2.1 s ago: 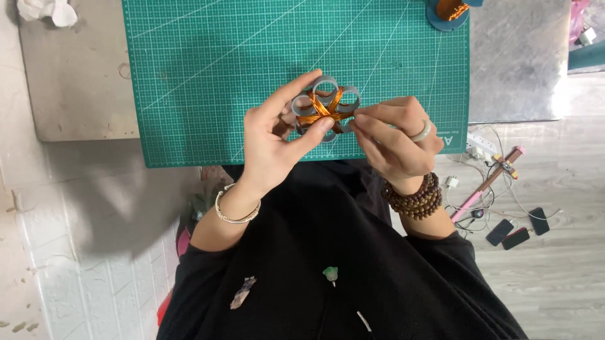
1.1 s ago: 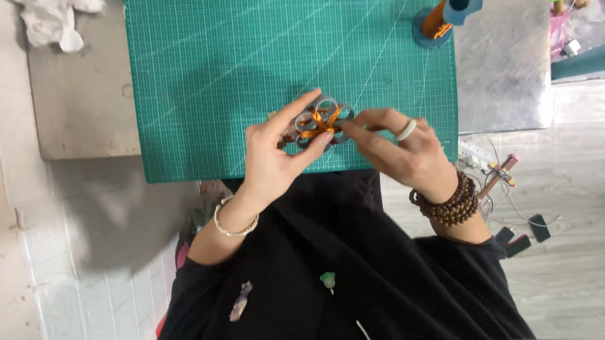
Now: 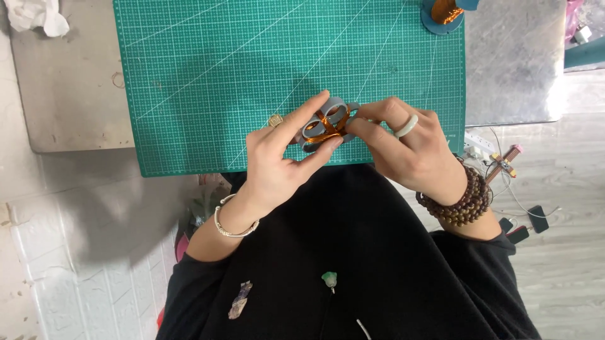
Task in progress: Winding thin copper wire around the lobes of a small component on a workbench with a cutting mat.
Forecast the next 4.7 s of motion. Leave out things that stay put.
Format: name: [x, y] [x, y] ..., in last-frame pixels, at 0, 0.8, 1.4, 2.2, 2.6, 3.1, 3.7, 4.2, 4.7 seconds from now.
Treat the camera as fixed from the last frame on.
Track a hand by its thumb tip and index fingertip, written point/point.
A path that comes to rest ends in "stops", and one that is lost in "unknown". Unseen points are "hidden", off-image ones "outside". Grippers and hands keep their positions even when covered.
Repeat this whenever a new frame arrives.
gray six-lobed component wound with copper wire: [328, 124] [333, 128] [335, 142] [334, 141] [331, 136] [326, 132] [310, 111] [315, 117] [306, 112]
left hand: [335, 141]/[321, 99] [335, 147]/[325, 101] [339, 158]/[333, 121] [338, 156]/[330, 125] [334, 151]/[324, 114] [325, 148]/[317, 101] [308, 125]/[295, 82] [314, 131]/[303, 90] [309, 123]/[295, 83]
right hand: [361, 115]/[353, 130] [356, 128]/[363, 124] [350, 156]/[353, 131] [352, 149]/[352, 126] [356, 134]/[357, 137] [380, 136]/[375, 141] [379, 113]/[375, 105] [352, 121]/[347, 124] [373, 118]/[367, 120]

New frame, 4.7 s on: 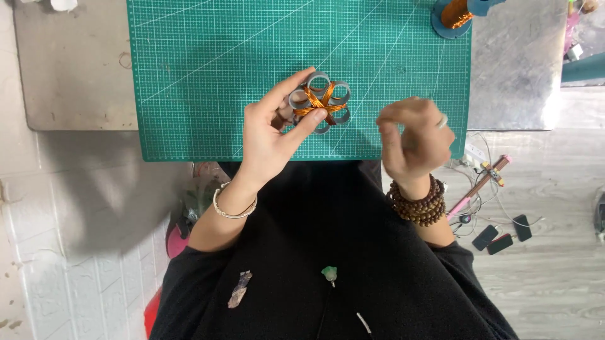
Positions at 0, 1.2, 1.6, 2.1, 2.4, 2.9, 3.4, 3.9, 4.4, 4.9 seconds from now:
gray six-lobed component wound with copper wire: [320, 102] [329, 111] [333, 116] [334, 116] [334, 118] [342, 129] [344, 136] [332, 108] [352, 100] [358, 116]
left hand: [321, 114]/[311, 72] [332, 124]/[317, 88] [338, 128]/[323, 98] [336, 127]/[327, 99] [339, 131]/[326, 96] [345, 146]/[329, 108] [347, 146]/[337, 116] [331, 123]/[325, 81] [328, 98]/[337, 83] [344, 115]/[345, 114]
right hand: [386, 112]/[380, 113] [365, 111]/[356, 111] [367, 109]/[355, 112] [361, 111]/[352, 113] [353, 124]/[354, 122] [370, 139]/[366, 111] [358, 144]/[366, 136] [336, 116]/[347, 114] [350, 101]/[346, 90] [364, 112]/[351, 112]

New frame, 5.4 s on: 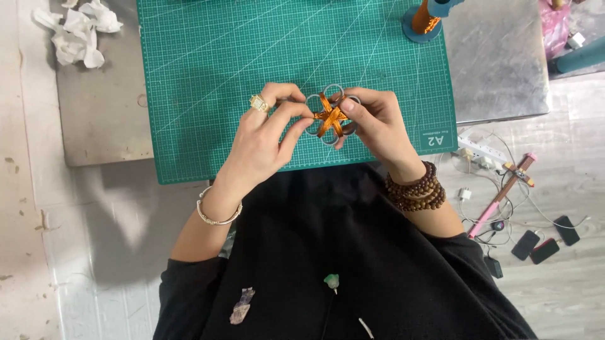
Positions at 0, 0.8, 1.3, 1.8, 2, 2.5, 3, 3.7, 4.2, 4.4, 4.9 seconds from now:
gray six-lobed component wound with copper wire: [332, 114] [319, 99] [318, 95] [318, 98] [320, 102] [316, 100] [321, 108] [302, 95] [289, 93] [286, 91] [307, 101]
left hand: [309, 116]/[306, 119] [312, 106]/[311, 99] [310, 104]/[309, 96] [306, 108]/[306, 104] [306, 110]/[304, 106] [302, 110]/[299, 107] [303, 112]/[305, 104] [280, 90]/[311, 76] [280, 88]/[294, 72] [282, 89]/[290, 70] [291, 110]/[300, 77]
right hand: [342, 102]/[327, 109] [348, 101]/[349, 69] [340, 103]/[336, 101] [354, 102]/[354, 103] [359, 103]/[359, 103] [351, 109]/[349, 103] [348, 111]/[348, 115] [324, 119]/[326, 125] [467, 329]/[442, 309] [456, 321]/[431, 310] [412, 295]/[388, 301]

